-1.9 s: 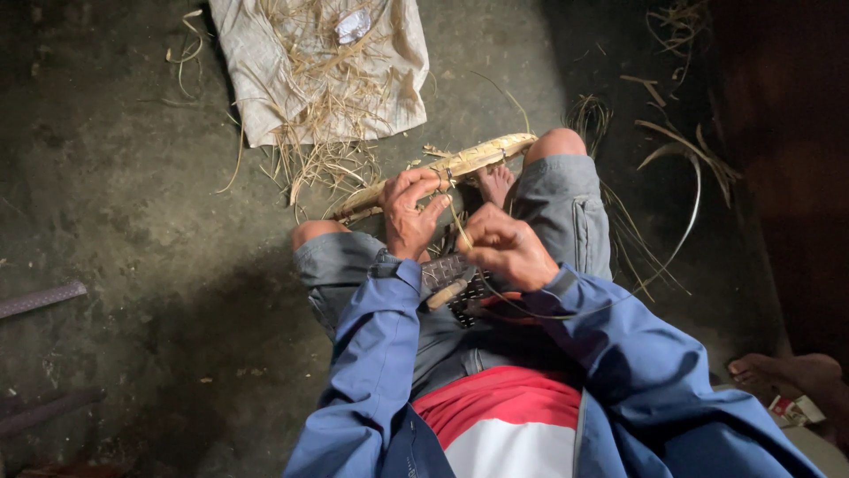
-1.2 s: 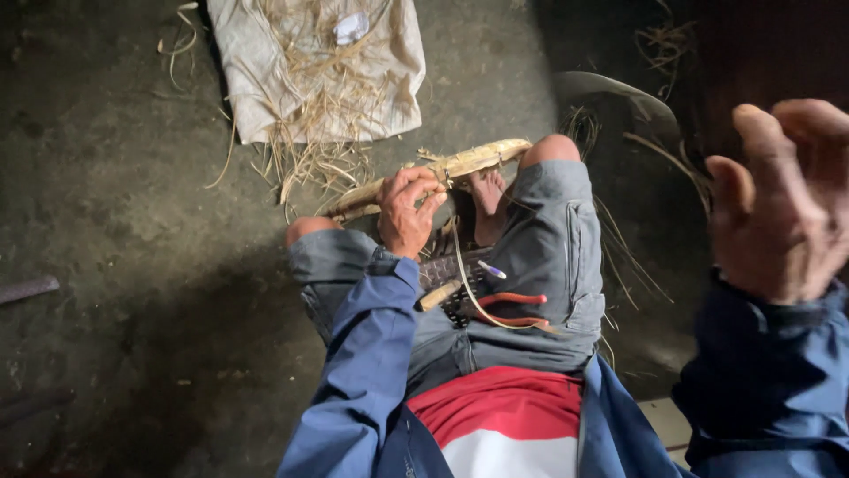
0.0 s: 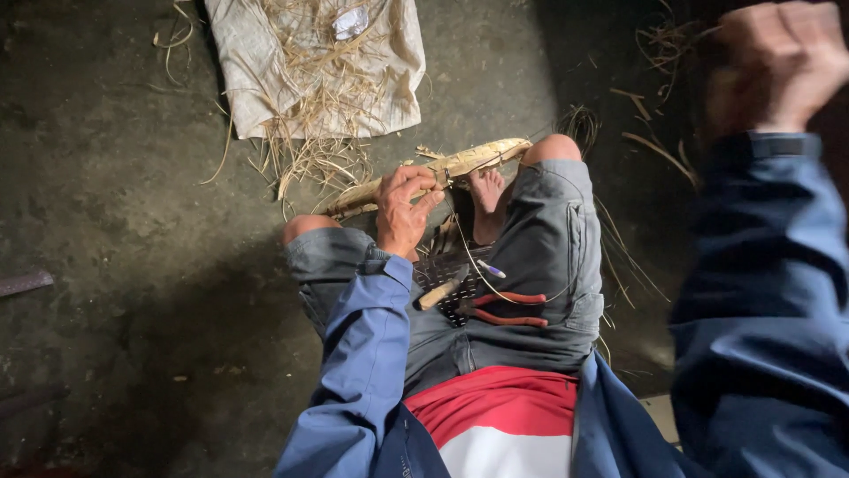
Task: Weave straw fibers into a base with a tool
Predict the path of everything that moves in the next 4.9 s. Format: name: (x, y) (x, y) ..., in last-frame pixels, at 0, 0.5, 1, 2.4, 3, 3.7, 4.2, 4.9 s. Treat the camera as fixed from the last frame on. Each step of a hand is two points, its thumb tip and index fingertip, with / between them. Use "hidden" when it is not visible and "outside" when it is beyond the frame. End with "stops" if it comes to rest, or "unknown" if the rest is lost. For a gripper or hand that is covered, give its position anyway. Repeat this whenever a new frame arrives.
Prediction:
long thin straw strip: (497, 292) (494, 290) (489, 288) (493, 348) (491, 349) (492, 347) (513, 320) (501, 315)
left hand: (444, 192)/(439, 190) (441, 196)/(435, 195) (441, 207)/(436, 200) (442, 206)/(440, 205) (443, 205)/(440, 203) (445, 208)/(440, 197) (440, 207)/(438, 195) (420, 201)/(420, 192)

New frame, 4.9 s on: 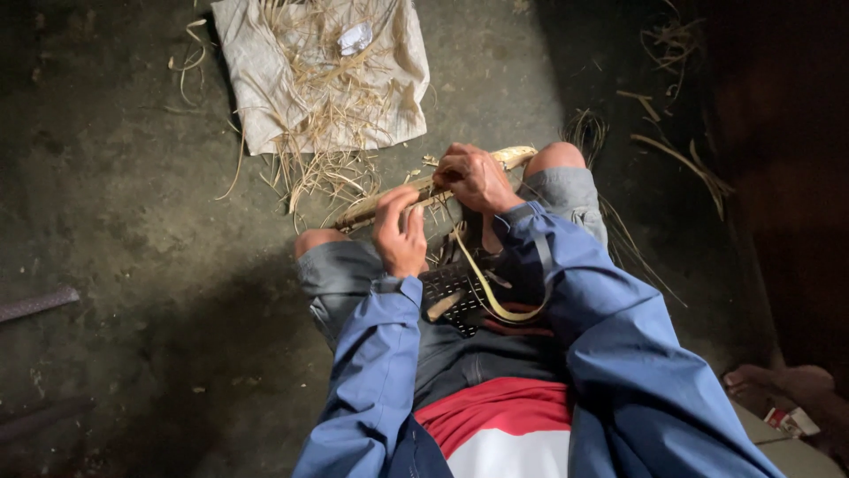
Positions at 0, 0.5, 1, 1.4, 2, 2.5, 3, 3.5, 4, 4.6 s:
long thin straw strip: (504, 315) (517, 302) (488, 311) (487, 309) (486, 306) (483, 305) (487, 308) (486, 307) (492, 306) (446, 308)
left hand: (420, 203)/(419, 194) (432, 213)/(431, 209) (435, 226)/(440, 224) (428, 216)/(426, 211) (432, 207)/(437, 204) (443, 217)/(444, 214) (443, 205)/(441, 206) (444, 219)/(438, 226) (448, 240)/(434, 220) (459, 294)/(468, 288)
right hand: (443, 180)/(437, 176) (435, 179)/(437, 176) (433, 178)/(436, 175) (434, 177)/(438, 172) (436, 176)/(438, 171) (433, 179)/(436, 173) (437, 179)/(439, 173) (447, 176)/(443, 168) (450, 167)/(442, 155) (452, 168)/(442, 157)

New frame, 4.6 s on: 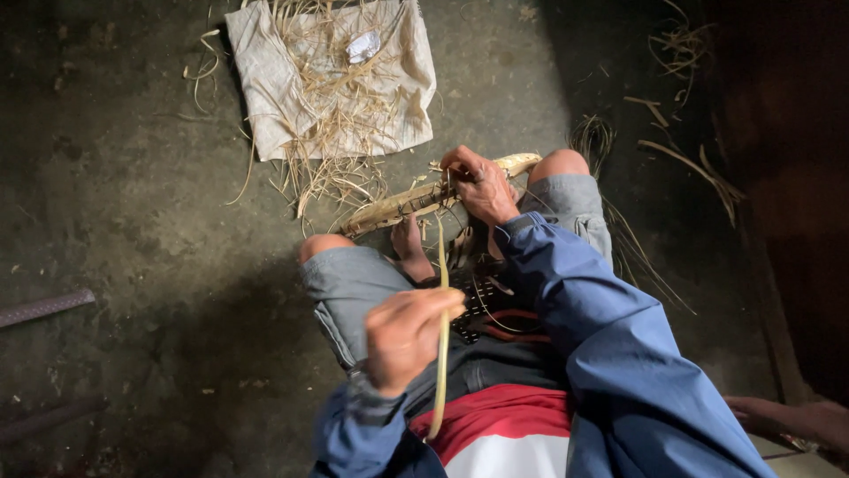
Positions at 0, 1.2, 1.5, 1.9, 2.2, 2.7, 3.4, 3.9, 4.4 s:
round woven straw tray: (438, 193) (431, 195) (434, 195) (435, 192) (435, 192) (430, 188) (420, 185) stops
long thin straw strip: (443, 316) (425, 283) (431, 286) (453, 279) (479, 310) (485, 308) (477, 297) stops
left hand: (453, 302)/(462, 296) (356, 216)/(358, 218) (391, 207)/(391, 210) (427, 196)/(430, 200) (423, 186)/(433, 193) (447, 205)/(448, 204) (433, 199)/(402, 185) (429, 191)/(402, 182) (425, 186)/(399, 184)
right hand: (452, 176)/(442, 165) (442, 179)/(438, 166) (443, 178)/(440, 168) (467, 175)/(460, 166) (453, 173)/(451, 169) (452, 163)/(459, 162) (499, 59)/(476, 54) (434, 114)/(433, 129) (426, 168)/(426, 168)

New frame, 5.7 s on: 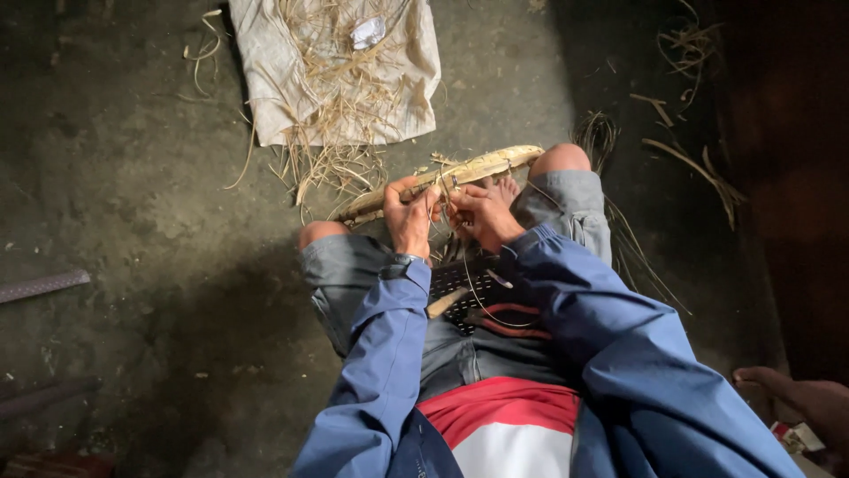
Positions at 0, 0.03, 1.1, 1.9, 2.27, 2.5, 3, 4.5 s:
left hand: (436, 188)/(416, 180) (436, 188)/(416, 181) (437, 189)/(416, 181) (434, 199)/(431, 175) (439, 189)/(440, 177) (435, 186)/(437, 177) (445, 195)/(438, 171) (439, 192)/(436, 179)
right hand: (447, 195)/(452, 205) (447, 194)/(452, 204) (456, 208)/(459, 210) (451, 202)/(450, 207) (456, 206)/(450, 209) (456, 205)/(451, 206) (460, 201)/(452, 192) (443, 230)/(446, 229)

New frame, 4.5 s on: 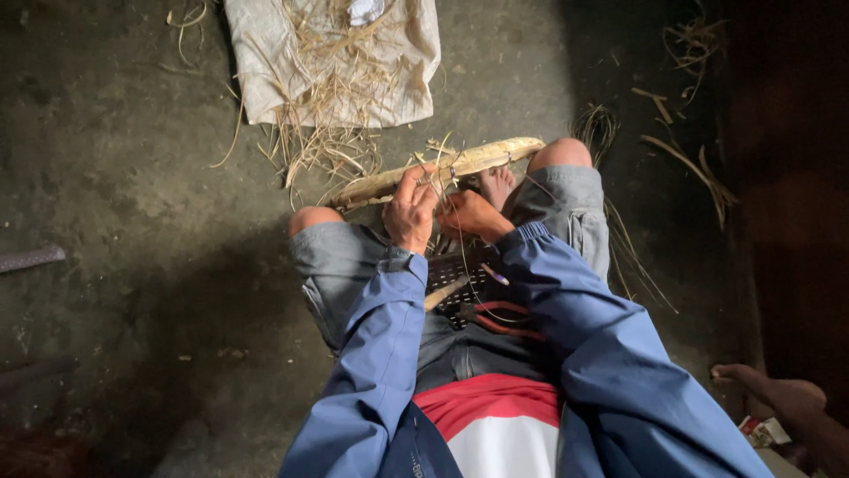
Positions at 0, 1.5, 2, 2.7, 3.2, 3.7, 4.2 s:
right hand: (438, 221)/(441, 220) (439, 207)/(437, 205) (438, 207)/(435, 205) (433, 210)/(435, 205) (444, 202)/(449, 208) (444, 200)/(452, 209) (442, 207)/(442, 212)

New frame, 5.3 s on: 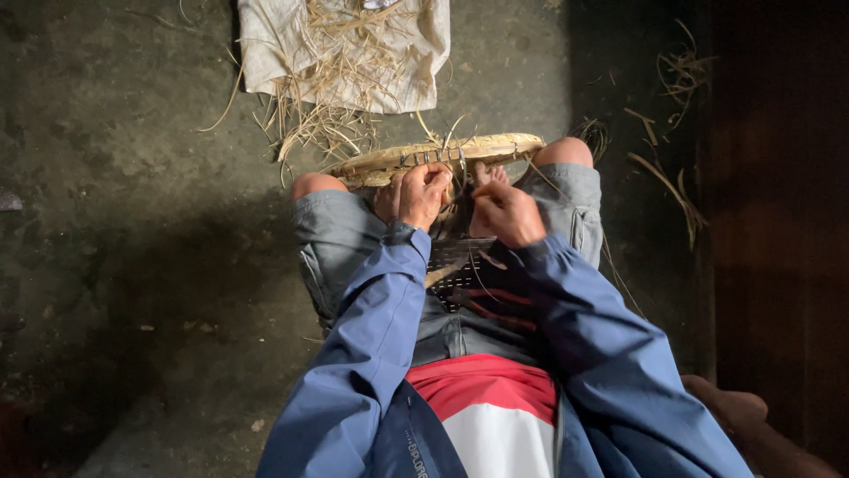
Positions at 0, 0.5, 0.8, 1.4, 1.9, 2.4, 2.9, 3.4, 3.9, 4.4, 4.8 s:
round woven straw tray: (435, 157) (441, 152) (441, 155) (444, 156) (441, 156) (450, 154) (453, 152) (441, 157) stops
long thin straw strip: (482, 283) (483, 256) (482, 259) (689, 176) (661, 188) stops
red-handled pliers: (494, 303) (494, 303) (494, 303) (494, 303) (490, 302) (515, 322) (525, 190) (488, 198) (475, 186) stops
right hand: (474, 205)/(472, 196) (511, 282)/(513, 271) (500, 304)/(513, 294) (608, 238)/(608, 245) (507, 311)/(509, 305) (540, 337)/(540, 325) (533, 255)/(546, 243) (487, 238)/(495, 236) (469, 224)/(474, 223) (460, 232)/(464, 223) (461, 231)/(467, 201)

